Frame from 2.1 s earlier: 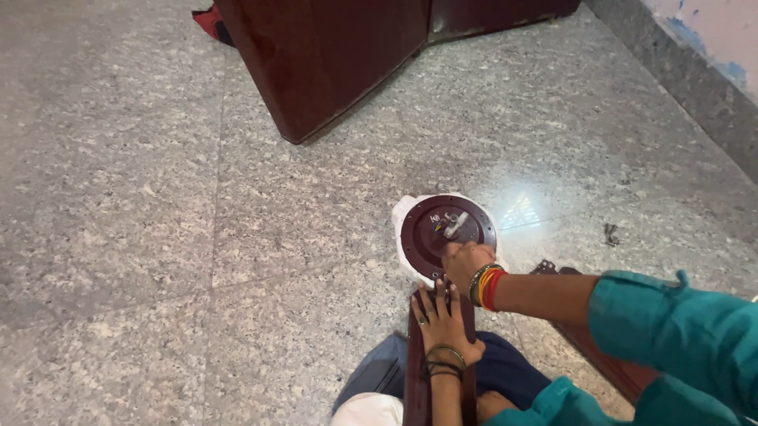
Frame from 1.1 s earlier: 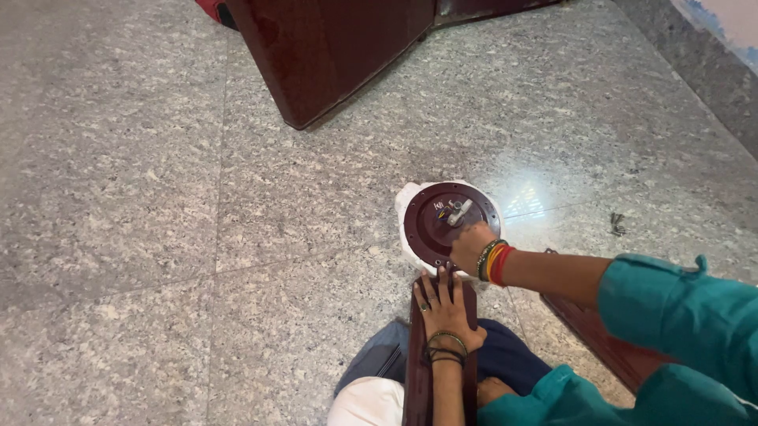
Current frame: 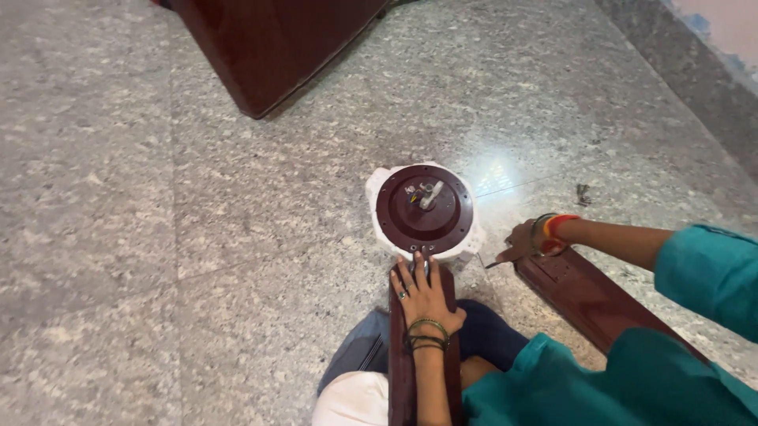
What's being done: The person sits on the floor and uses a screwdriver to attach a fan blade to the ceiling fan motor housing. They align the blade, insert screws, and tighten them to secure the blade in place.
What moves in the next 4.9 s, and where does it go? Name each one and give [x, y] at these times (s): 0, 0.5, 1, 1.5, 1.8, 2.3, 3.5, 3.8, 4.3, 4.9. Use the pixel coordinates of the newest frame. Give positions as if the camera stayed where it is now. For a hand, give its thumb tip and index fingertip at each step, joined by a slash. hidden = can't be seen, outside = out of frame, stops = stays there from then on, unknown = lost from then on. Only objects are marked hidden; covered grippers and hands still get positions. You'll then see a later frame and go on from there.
black-handled screwdriver: [499, 262] [571, 191] [588, 193] [603, 183] [583, 193] [573, 188] [504, 224] [469, 258] [467, 268] [466, 285]
small metal screw: hidden hidden hidden hidden hidden hidden hidden [452, 275] [431, 258] [410, 240]
left hand: [459, 314]/[428, 257] [457, 311]/[427, 256] [455, 304]/[427, 247] [452, 305]/[426, 248] [449, 310]/[425, 252] [450, 313]/[425, 258] [454, 286]/[430, 253] [458, 295]/[451, 272] [405, 272]/[404, 263] [409, 246]/[408, 233]
right hand: [501, 260]/[530, 261] [573, 160]/[560, 177] [594, 150]/[586, 179] [584, 181]/[592, 195] [587, 201]/[592, 188] [575, 194]/[576, 182] [486, 248]/[488, 235] [453, 286]/[455, 269] [448, 280]/[452, 278] [453, 302]/[456, 295]

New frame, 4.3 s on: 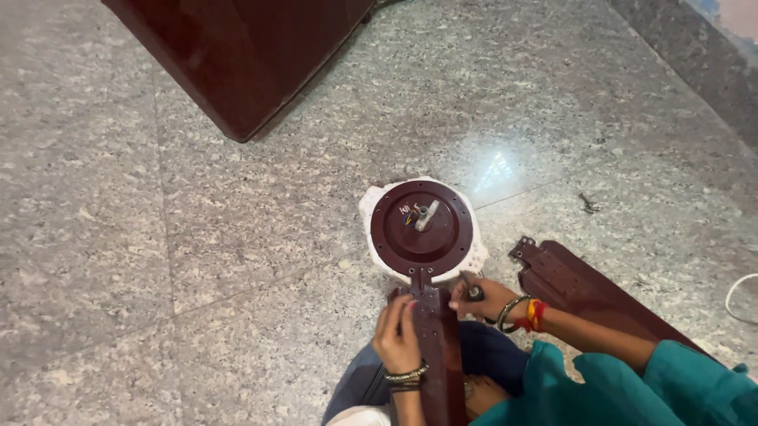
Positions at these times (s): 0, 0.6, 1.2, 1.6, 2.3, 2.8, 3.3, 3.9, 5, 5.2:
black-handled screwdriver: [473, 291] [472, 308] [474, 307] [473, 308] [448, 267] [422, 266] [419, 270] [434, 263] [441, 307] [440, 272]
small metal screw: [433, 286] [411, 266] [411, 269] [410, 271] [407, 278] stops
left hand: [407, 303]/[406, 294] [410, 271]/[409, 258] [409, 269]/[407, 269] [409, 271]/[405, 266] [475, 388]/[405, 342] [464, 390]/[402, 337] [463, 389]/[401, 336] [462, 362]/[396, 329] [431, 360]/[386, 336] [466, 388]/[402, 337]
right hand: [453, 306]/[457, 302] [460, 327]/[463, 319] [463, 325]/[466, 317] [467, 327]/[467, 317] [454, 279]/[442, 262] [439, 264]/[422, 257] [437, 266]/[422, 262] [439, 275]/[427, 260] [452, 317]/[430, 305] [448, 280]/[433, 262]

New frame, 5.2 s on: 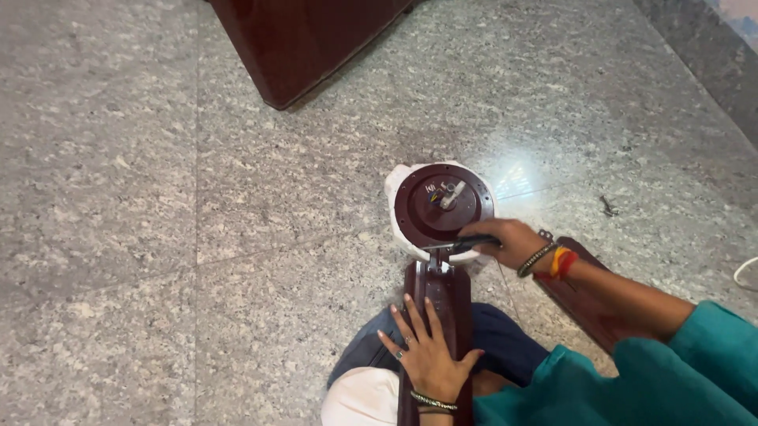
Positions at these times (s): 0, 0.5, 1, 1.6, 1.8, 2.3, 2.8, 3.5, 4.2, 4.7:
black-handled screwdriver: [467, 243] [467, 244] [451, 237] [443, 238] [445, 238] [442, 242] [440, 234] [438, 243] [440, 234] [431, 237]
right hand: [474, 250]/[461, 233] [482, 249]/[469, 236] [465, 245]/[452, 237] [449, 231]/[440, 218] [449, 233]/[439, 219] [446, 245]/[438, 225] [442, 230]/[431, 214] [430, 241]/[435, 219] [439, 227]/[445, 214] [432, 229]/[438, 220]

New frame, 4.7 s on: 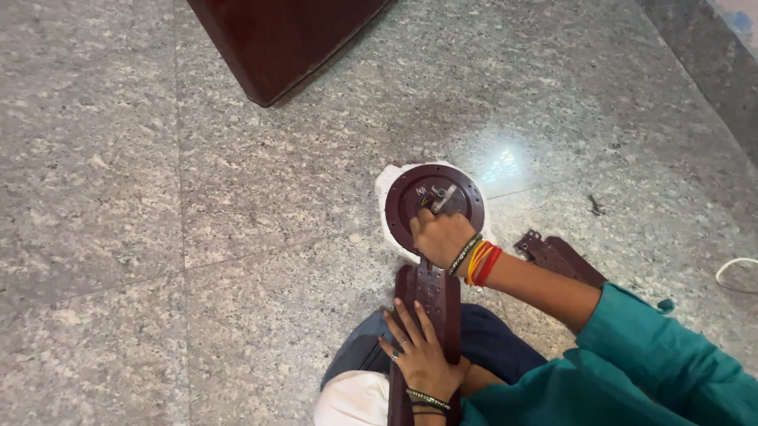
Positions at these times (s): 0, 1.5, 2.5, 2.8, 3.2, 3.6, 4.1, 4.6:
black-handled screwdriver: [418, 243] [428, 249] [434, 246] [430, 247] stops
right hand: [419, 234]/[425, 225] [427, 247]/[424, 228] [431, 242]/[433, 221] [437, 251]/[424, 229] [436, 247]/[421, 230] [433, 251]/[416, 233] [435, 259]/[420, 234] [437, 250]/[423, 239]

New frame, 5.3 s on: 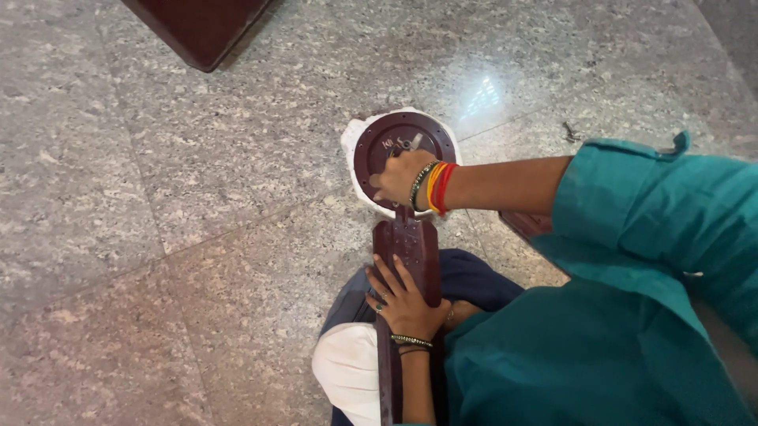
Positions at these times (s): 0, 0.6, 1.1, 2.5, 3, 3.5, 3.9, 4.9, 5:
right hand: [382, 200]/[383, 183] [394, 192]/[384, 176] [392, 203]/[385, 178] [392, 200]/[366, 187] [382, 200]/[383, 181] [387, 196]/[389, 185] [389, 198]/[387, 181] [394, 200]/[382, 188] [404, 203]/[379, 191]

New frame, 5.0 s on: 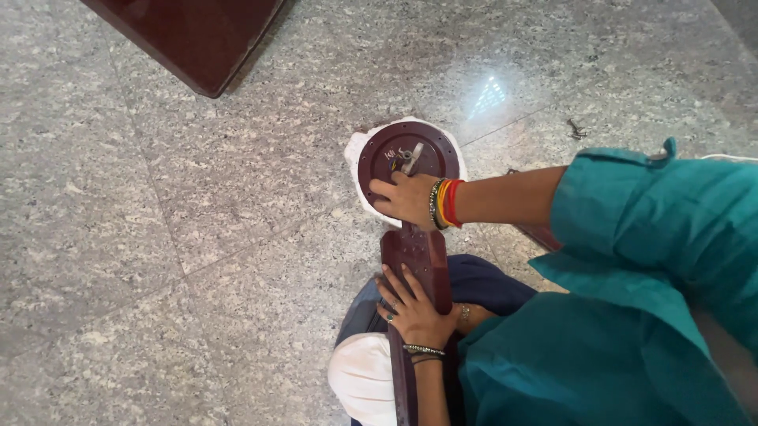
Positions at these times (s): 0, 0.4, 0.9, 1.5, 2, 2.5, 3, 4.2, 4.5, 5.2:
black-handled screwdriver: hidden hidden hidden [393, 213] [384, 215] [358, 204] [365, 186] [372, 185] [372, 183] [375, 190]
left hand: [460, 307]/[399, 264] [458, 308]/[398, 265] [459, 307]/[397, 266] [456, 296]/[399, 263] [385, 217]/[366, 207] [375, 191]/[361, 184] [377, 185]/[365, 183] [359, 197]/[362, 181] [363, 191]/[367, 182] [372, 193]/[358, 182]
right hand: [408, 213]/[382, 203] [404, 206]/[381, 196] [406, 213]/[372, 189] [404, 221]/[388, 201] [385, 229]/[372, 208] [431, 243]/[408, 211] [428, 240]/[406, 210] [429, 239]/[413, 210] [444, 228]/[412, 212] [441, 230]/[418, 205]

